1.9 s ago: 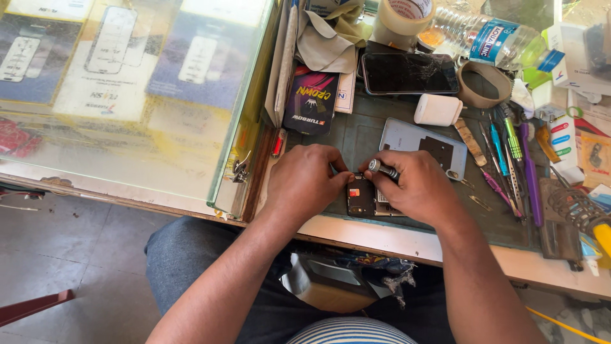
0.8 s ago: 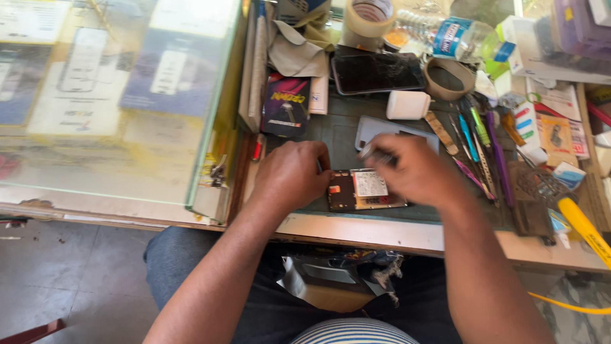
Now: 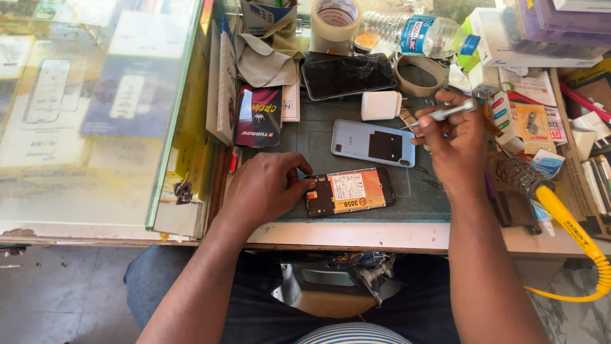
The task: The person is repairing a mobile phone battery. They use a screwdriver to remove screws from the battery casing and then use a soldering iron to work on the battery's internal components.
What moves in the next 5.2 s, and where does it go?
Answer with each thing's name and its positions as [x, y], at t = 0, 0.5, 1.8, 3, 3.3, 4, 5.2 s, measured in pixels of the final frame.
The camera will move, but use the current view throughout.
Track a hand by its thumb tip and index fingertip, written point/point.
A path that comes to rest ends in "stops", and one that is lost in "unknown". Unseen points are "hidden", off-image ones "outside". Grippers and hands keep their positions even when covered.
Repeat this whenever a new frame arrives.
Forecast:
silver precision screwdriver: [444, 114] [417, 116] [372, 180] [351, 182] [343, 184] [335, 186] [427, 117]
opened black phone with orange battery: [349, 191] [347, 190] [337, 193] [338, 196] [337, 195] [337, 196] [343, 193]
left hand: [310, 183]/[305, 173] [322, 184]/[318, 181] [316, 185]/[313, 174] [311, 180]/[311, 175] [311, 180]/[310, 175] [311, 182]/[310, 173] [326, 201]/[314, 179]
right hand: [424, 116]/[440, 97] [400, 124]/[431, 84] [356, 196]/[382, 150] [338, 192]/[341, 157] [331, 198]/[336, 159] [331, 196]/[329, 159] [412, 125]/[438, 86]

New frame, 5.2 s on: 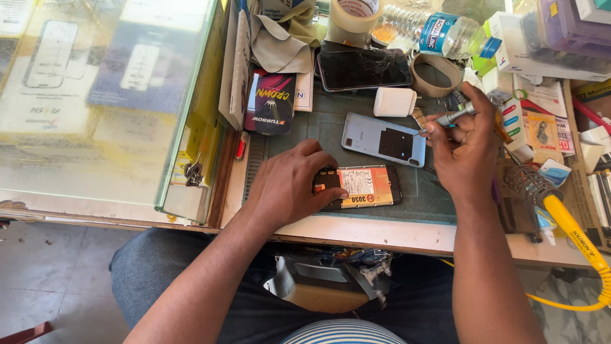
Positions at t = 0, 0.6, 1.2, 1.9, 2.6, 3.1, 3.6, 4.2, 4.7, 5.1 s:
silver precision screwdriver: [449, 118] [429, 140] [384, 194] [382, 195] [353, 196] [355, 197] [352, 199] [354, 196] [383, 194] [470, 153]
left hand: [340, 194]/[329, 170] [336, 182]/[329, 167] [329, 177]/[328, 168] [329, 178]/[327, 169] [328, 179]/[325, 169] [328, 178]/[325, 169] [327, 180]/[327, 169] [330, 178]/[329, 169] [329, 221]/[340, 161] [332, 221]/[346, 161]
right hand: [432, 125]/[464, 87] [415, 144]/[459, 104] [371, 203]/[396, 172] [369, 205]/[392, 174] [343, 208]/[347, 166] [340, 207]/[345, 168] [340, 207]/[340, 166] [340, 206]/[347, 167] [366, 198]/[393, 162] [442, 155]/[491, 117]

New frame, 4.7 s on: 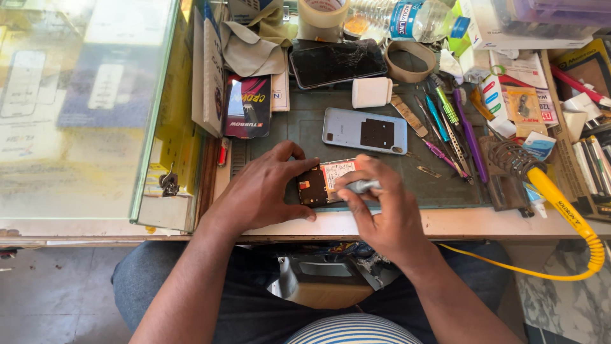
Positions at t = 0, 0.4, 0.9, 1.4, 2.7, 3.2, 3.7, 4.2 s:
silver precision screwdriver: [357, 186] [439, 136] [404, 104] [402, 106] [435, 170] stops
opened black phone with orange battery: [338, 181] [346, 182] [357, 183] stops
left hand: [312, 218]/[316, 158] [316, 218]/[323, 158] [326, 215]/[332, 160] [330, 215]/[331, 161] [333, 207]/[332, 162] [396, 238]/[387, 174] [391, 233]/[385, 174] [386, 230]/[383, 174]
right hand: [343, 192]/[360, 154] [414, 141]/[454, 98] [383, 111]/[409, 72] [385, 113]/[411, 75] [418, 178]/[454, 147] [416, 178]/[452, 147] [421, 174]/[462, 145] [417, 176]/[453, 147]

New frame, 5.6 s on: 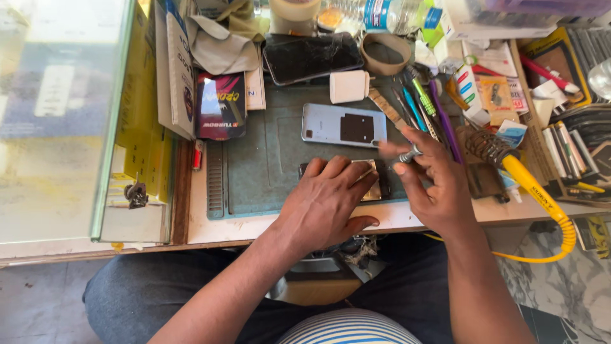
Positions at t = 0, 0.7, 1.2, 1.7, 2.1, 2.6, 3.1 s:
silver precision screwdriver: [408, 156] [415, 151] [416, 155] [438, 136] [398, 107] [415, 144] [406, 169]
left hand: [373, 224]/[372, 173] [373, 223]/[373, 173] [372, 224]/[373, 175] [376, 226]/[376, 176] [376, 223]/[375, 176] [368, 196]/[359, 173] [360, 190]/[355, 178]
right hand: [397, 164]/[413, 128] [399, 162]/[417, 124] [398, 165]/[417, 130] [410, 139]/[445, 107] [383, 111]/[409, 84] [401, 147]/[432, 120] [394, 173]/[427, 146]

